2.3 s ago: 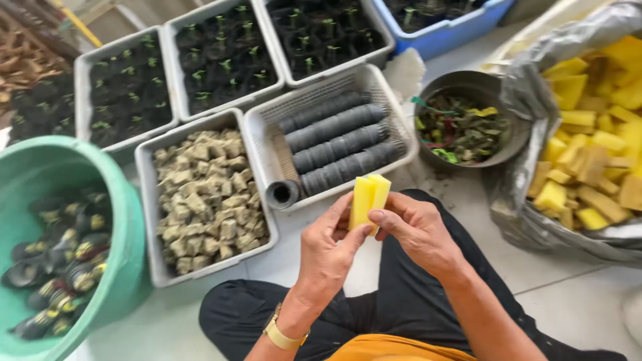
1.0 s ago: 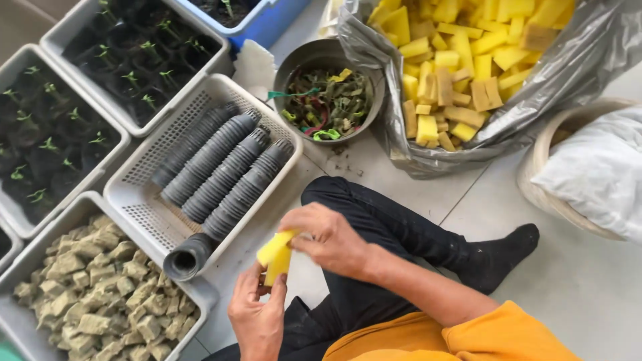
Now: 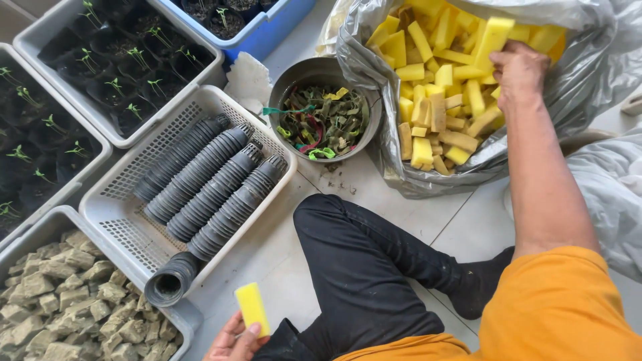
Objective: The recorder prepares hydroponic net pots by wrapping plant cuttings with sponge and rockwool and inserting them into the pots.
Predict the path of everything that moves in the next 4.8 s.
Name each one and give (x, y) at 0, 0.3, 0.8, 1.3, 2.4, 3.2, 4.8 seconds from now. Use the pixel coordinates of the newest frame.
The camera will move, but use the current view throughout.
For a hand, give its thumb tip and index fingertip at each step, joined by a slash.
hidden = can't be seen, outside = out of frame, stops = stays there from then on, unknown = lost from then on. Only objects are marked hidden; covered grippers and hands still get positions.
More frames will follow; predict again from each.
short yellow sponge piece: (253, 309) (222, 267) (232, 282) (230, 283) (255, 291) stops
long yellow sponge piece: (493, 44) (389, 104) (248, 273) (247, 270) (278, 265) (274, 278) (274, 278)
left hand: (254, 328)/(247, 310) (223, 298)/(222, 278) (215, 347)/(204, 313) (210, 349)/(206, 313) outside outside/(212, 322) unknown
right hand: (493, 53)/(492, 42) (401, 120)/(399, 117) (243, 308)/(232, 289) (241, 304)/(231, 287) (263, 286)/(281, 269) (236, 254)/(223, 263) (326, 147)/(317, 141)

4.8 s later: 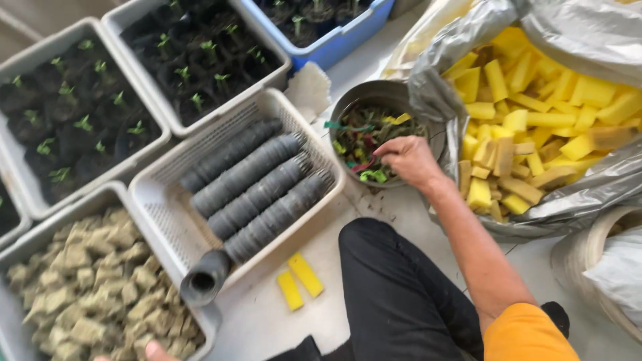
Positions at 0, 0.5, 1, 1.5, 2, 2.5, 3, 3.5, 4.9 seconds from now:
bright green strip: (373, 176) (371, 170) (380, 147) (339, 168) (336, 157) (350, 141) (361, 152) (372, 162) (375, 143)
right hand: (387, 160)/(378, 153) (377, 171)/(377, 166) (384, 141)/(376, 147) (332, 180)/(323, 183) (354, 170)/(348, 165) (384, 138)/(383, 131) (361, 169)/(353, 161) (386, 147)/(383, 136) (387, 147)/(379, 141)

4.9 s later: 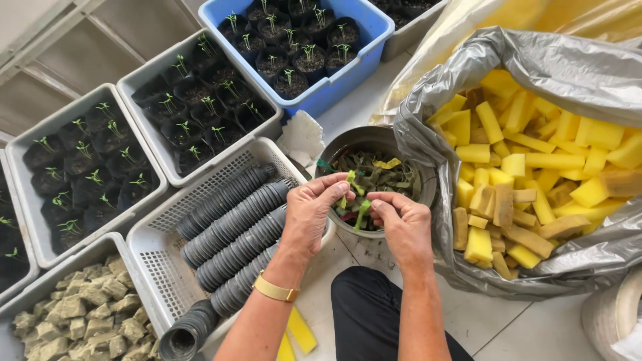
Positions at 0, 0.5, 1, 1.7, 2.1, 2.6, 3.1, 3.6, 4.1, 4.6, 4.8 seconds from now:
bright green strip: (360, 201) (363, 201) (330, 260) outside outside outside outside outside outside outside outside
left hand: (344, 182)/(348, 176) (357, 212)/(362, 206) (314, 292)/(315, 277) outside outside outside outside outside outside outside outside
right hand: (377, 200)/(369, 194) (377, 192)/(370, 188) (343, 245)/(338, 231) outside outside outside outside outside outside outside outside

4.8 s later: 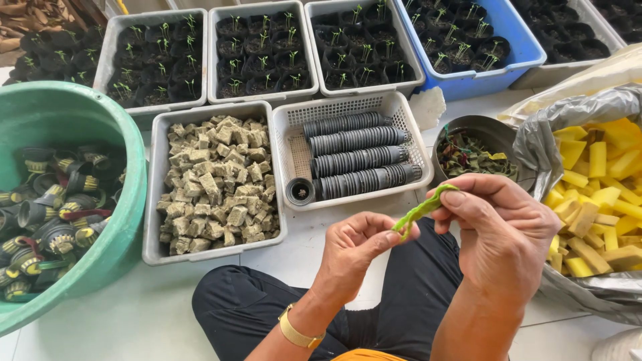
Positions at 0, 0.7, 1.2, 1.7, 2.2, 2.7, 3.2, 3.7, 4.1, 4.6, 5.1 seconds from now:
bright green strip: (421, 210) (358, 234) (357, 229) (375, 244) (375, 245) (378, 248) (380, 249) (377, 245) (388, 246) (370, 243) (366, 257)
left hand: (392, 235)/(397, 227) (358, 225)/(369, 229) (354, 228)/(360, 226) (373, 251)/(377, 245) (373, 255)/(378, 250) (375, 255)/(381, 249) (379, 256)/(384, 252) (373, 250)/(378, 243) (385, 254)/(387, 245) (368, 253)/(369, 251) (363, 252)/(367, 249)
right hand: (456, 191)/(454, 182) (366, 259)/(365, 249) (364, 281)/(363, 267) (389, 249)/(393, 236) (388, 251)/(388, 243) (392, 251)/(396, 243) (392, 251)/(390, 250) (393, 251)/(392, 247) (391, 251)/(390, 244) (407, 239)/(408, 239) (397, 259)/(390, 259)

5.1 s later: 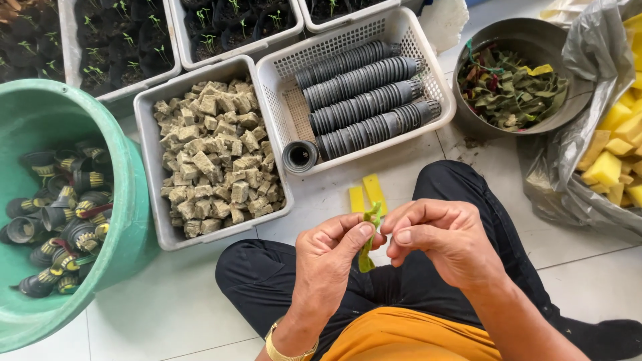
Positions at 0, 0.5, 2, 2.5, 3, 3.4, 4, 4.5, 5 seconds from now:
bright green strip: (370, 233) (380, 231) (390, 231) (343, 254) (368, 249) (376, 243) (380, 236) (382, 236) (359, 254)
left hand: (366, 228)/(372, 221) (375, 234)/(383, 227) (380, 236)/(385, 227) (352, 240)/(360, 236) (367, 234)/(377, 228) (378, 253)/(385, 235) (380, 244)/(386, 242) (385, 244)/(389, 245) (362, 237)/(369, 241)
right hand: (406, 232)/(399, 232) (396, 237)/(386, 219) (391, 242)/(395, 235) (435, 222)/(430, 225) (392, 245)/(392, 228) (393, 244)/(395, 233) (396, 244)/(397, 233) (396, 245)/(398, 238) (443, 215)/(434, 218)

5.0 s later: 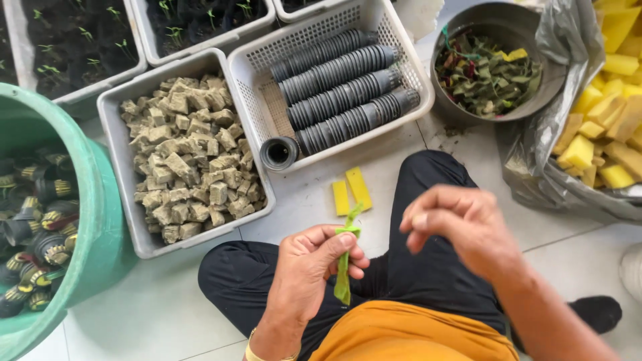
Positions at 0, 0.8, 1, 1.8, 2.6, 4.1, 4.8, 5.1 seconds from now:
bright green strip: (345, 253) (354, 253) (361, 250) (353, 253) (355, 255) (349, 238) (363, 254) (363, 253)
left hand: (347, 235)/(354, 238) (358, 246)/(366, 244) (363, 250)/(370, 246) (357, 242)/(364, 240) (361, 242)/(368, 244) (351, 226)/(359, 223) (363, 238)/(374, 235) (359, 241)/(374, 230)
right hand: (429, 208)/(420, 211) (376, 245)/(372, 237) (383, 236)/(377, 239) (385, 229)/(377, 222) (371, 250)/(374, 243) (413, 224)/(416, 196) (391, 226)/(375, 223) (389, 231)/(380, 221)

